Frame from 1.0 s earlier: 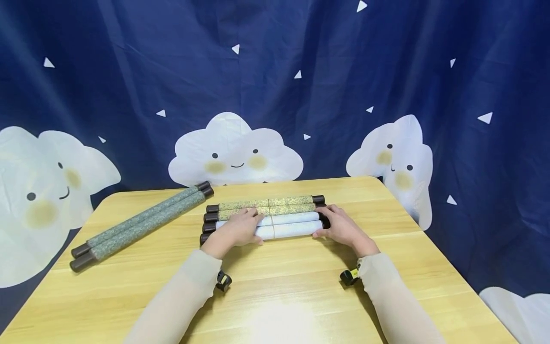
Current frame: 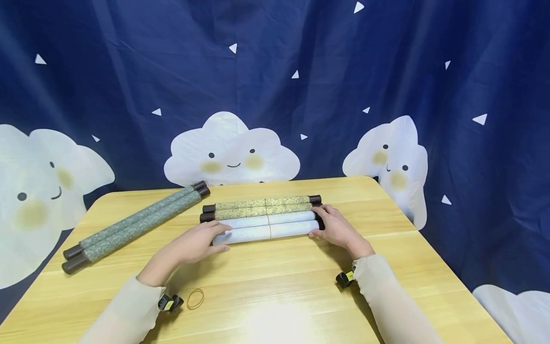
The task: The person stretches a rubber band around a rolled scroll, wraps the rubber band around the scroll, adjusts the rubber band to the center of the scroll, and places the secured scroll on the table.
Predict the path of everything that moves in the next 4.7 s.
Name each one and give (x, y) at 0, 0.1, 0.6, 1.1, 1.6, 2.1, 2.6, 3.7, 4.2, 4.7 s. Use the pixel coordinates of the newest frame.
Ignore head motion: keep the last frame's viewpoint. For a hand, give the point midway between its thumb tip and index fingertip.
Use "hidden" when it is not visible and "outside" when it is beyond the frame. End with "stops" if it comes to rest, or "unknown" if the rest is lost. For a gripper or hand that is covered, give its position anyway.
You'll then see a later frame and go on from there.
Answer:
tan rubber band: (195, 299) (195, 299) (195, 299) (195, 299) (195, 299) (194, 302) (200, 300) (242, 251) (259, 233) (263, 234)
left hand: (228, 238) (226, 242) (212, 262) (200, 281) (192, 299) (188, 306) (193, 303) (235, 252) (250, 237) (254, 245)
right hand: (308, 220) (306, 221) (265, 240) (221, 276) (201, 305) (201, 307) (207, 300) (246, 249) (262, 234) (266, 233)

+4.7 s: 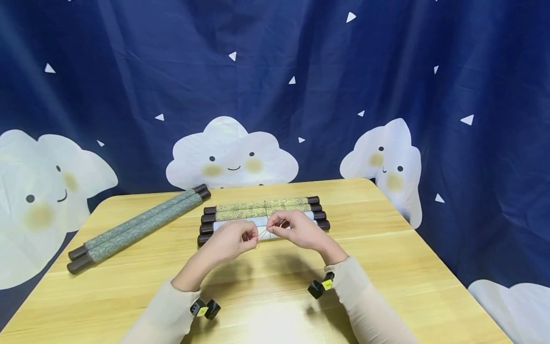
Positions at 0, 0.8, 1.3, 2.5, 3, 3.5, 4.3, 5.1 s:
tan rubber band: (263, 232) (261, 236) (263, 232) (267, 219) (262, 237) (265, 233) (274, 225) (279, 226)
left hand: (255, 243) (258, 237) (255, 236) (248, 229) (260, 235) (256, 236) (250, 245) (266, 247)
right hand: (266, 231) (260, 239) (266, 232) (281, 213) (266, 231) (273, 229) (293, 208) (286, 216)

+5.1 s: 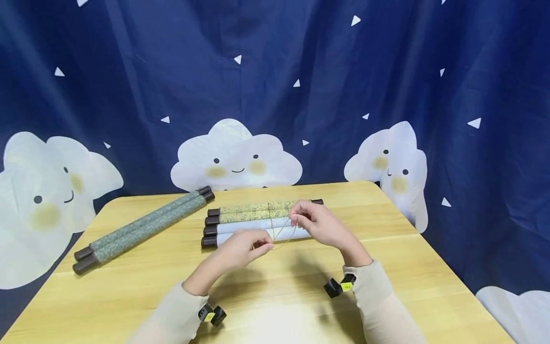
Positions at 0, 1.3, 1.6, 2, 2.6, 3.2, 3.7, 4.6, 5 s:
green patterned scroll: (149, 226) (149, 226) (149, 226) (148, 226) (148, 227) (147, 236) (150, 232) (170, 239) (184, 242)
tan rubber band: (283, 228) (300, 224) (296, 225) (295, 226) (300, 227) (296, 228) (298, 226) stops
left hand: (270, 249) (205, 216) (194, 210) (186, 204) (183, 206) (186, 208) (192, 205) (217, 214) (235, 225)
right hand: (290, 219) (299, 216) (299, 217) (296, 219) (295, 219) (295, 219) (296, 217) (297, 214) (299, 213)

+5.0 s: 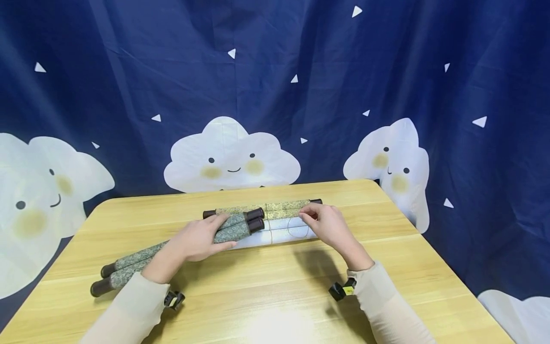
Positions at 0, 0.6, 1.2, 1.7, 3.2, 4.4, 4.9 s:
green patterned scroll: (176, 250) (204, 260) (206, 259) (206, 261) (197, 257) (213, 263) (199, 257)
tan rubber band: (299, 226) (297, 226) (286, 223) (280, 231) (265, 224) (260, 237) (263, 227)
left hand: (231, 229) (260, 245) (258, 233) (262, 236) (247, 220) (269, 242) (253, 224)
right hand: (298, 216) (295, 216) (288, 221) (280, 224) (267, 241) (256, 223) (263, 246)

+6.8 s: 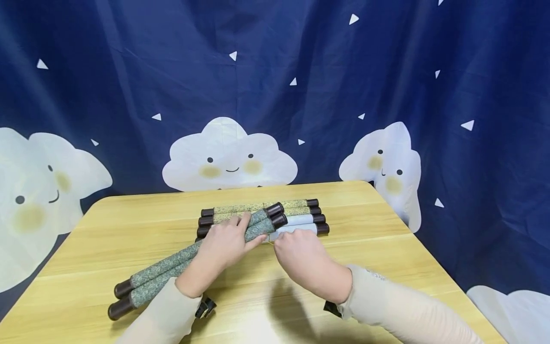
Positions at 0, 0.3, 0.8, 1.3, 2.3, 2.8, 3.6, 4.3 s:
green patterned scroll: (198, 260) (201, 260) (204, 256) (206, 246) (217, 242) (223, 245) (218, 241) (212, 246)
tan rubber band: (269, 226) (266, 224) (275, 225) (278, 223) (274, 241) (269, 241) (263, 231) (267, 229)
left hand: (255, 225) (256, 225) (262, 231) (261, 229) (264, 242) (266, 244) (263, 235) (265, 233)
right hand: (284, 247) (270, 227) (277, 232) (280, 227) (282, 239) (279, 245) (289, 233) (294, 207)

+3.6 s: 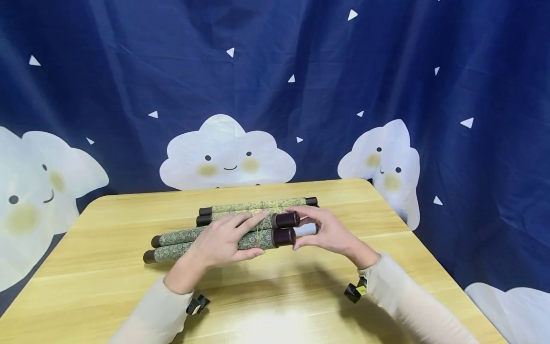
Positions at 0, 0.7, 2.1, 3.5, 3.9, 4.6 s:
green patterned scroll: (216, 241) (210, 246) (216, 258) (212, 264) stops
tan rubber band: (261, 230) (265, 228) (271, 239) (268, 245) (267, 244) (262, 245)
left hand: (262, 234) (263, 232) (272, 238) (271, 244) stops
right hand: (288, 232) (293, 206) (282, 218) (278, 228) stops

